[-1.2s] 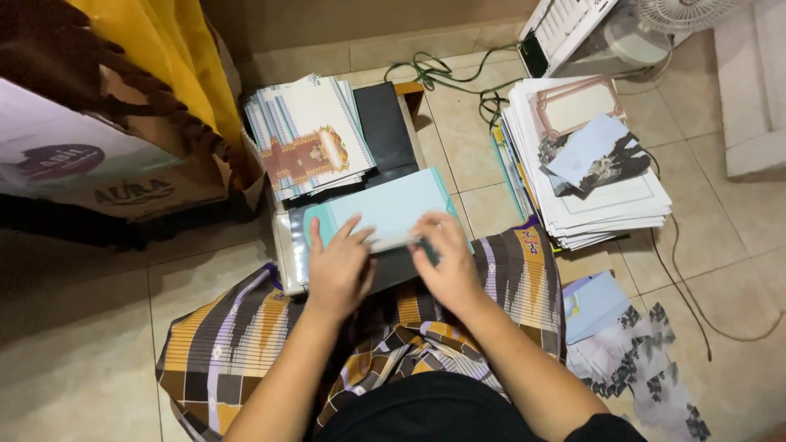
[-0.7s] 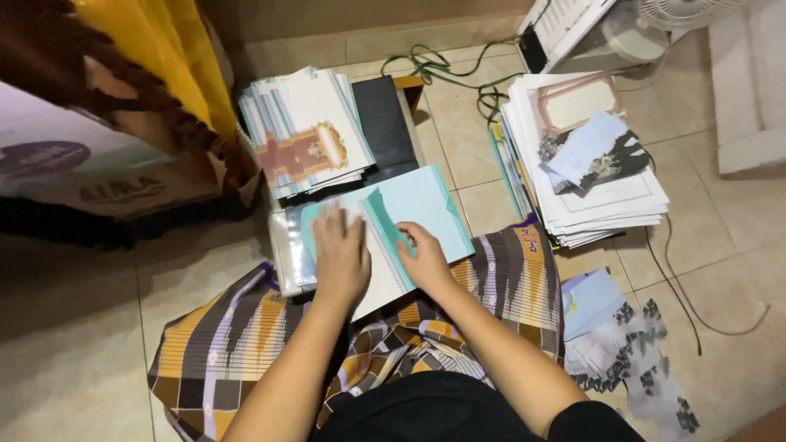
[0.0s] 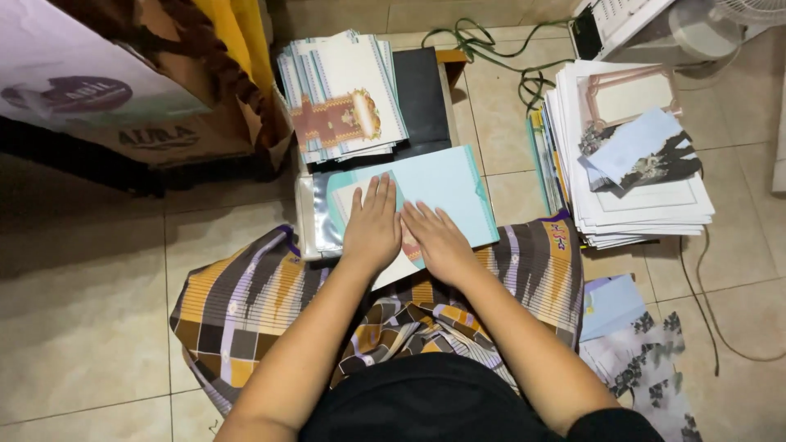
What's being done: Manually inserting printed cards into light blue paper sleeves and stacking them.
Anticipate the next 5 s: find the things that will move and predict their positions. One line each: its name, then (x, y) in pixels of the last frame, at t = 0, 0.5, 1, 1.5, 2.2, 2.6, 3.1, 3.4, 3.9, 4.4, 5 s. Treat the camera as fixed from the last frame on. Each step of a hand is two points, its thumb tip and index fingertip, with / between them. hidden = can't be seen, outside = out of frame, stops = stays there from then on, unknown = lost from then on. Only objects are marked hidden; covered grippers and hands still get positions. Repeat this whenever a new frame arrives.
cream and light blue card with brown ornament: (383, 233) (383, 230) (384, 229) (383, 223) (388, 222) (397, 220) (377, 223) (380, 227) (381, 227) (384, 222) (401, 206)
left hand: (396, 214)/(392, 183) (394, 214)/(391, 183) (397, 208)/(395, 178) (394, 209)/(395, 179) (381, 207)/(391, 207) (406, 207)/(412, 207) (392, 208)/(389, 179) (395, 209)/(387, 179) (393, 210)/(385, 180) (432, 280)/(398, 207) (438, 256)/(418, 202)
right hand: (420, 232)/(401, 209) (426, 245)/(413, 217) (425, 228)/(408, 200) (416, 202)/(401, 174) (430, 240)/(425, 203) (431, 228)/(430, 197) (417, 245)/(401, 210) (422, 240)/(402, 210) (425, 246)/(404, 218) (411, 210)/(396, 184) (455, 223)/(453, 206)

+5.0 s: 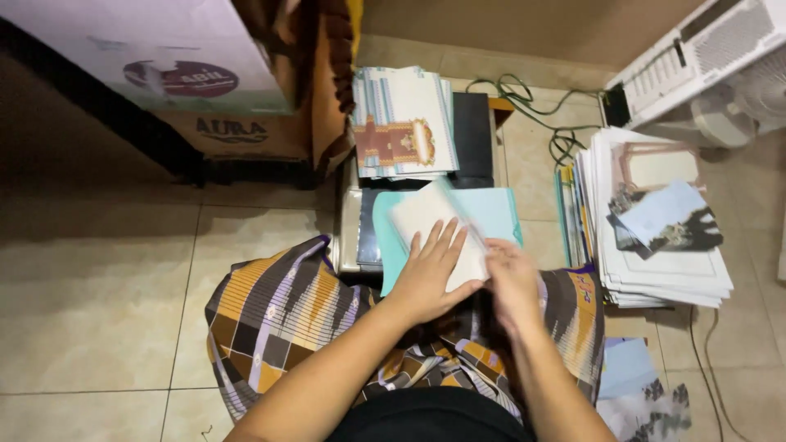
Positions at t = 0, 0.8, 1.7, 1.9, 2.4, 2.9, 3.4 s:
cream and light blue card with brown ornament: (441, 233) (406, 151) (391, 86) stops
cream and light blue card with teal edges: (467, 227) (452, 242) (450, 242) (443, 242) (458, 242) (443, 240) (435, 244)
left hand: (479, 284)/(462, 232) (452, 261)/(455, 233) (459, 240)/(467, 247) (450, 241)/(452, 232) (455, 245)/(455, 229) (440, 247)/(435, 203) (462, 222)/(463, 199)
right hand: (491, 257)/(489, 241) (492, 232)/(514, 212) (500, 268)/(502, 248) (466, 279)/(462, 245) (526, 286)/(528, 251) (472, 266)/(483, 247) (469, 277)/(469, 248)

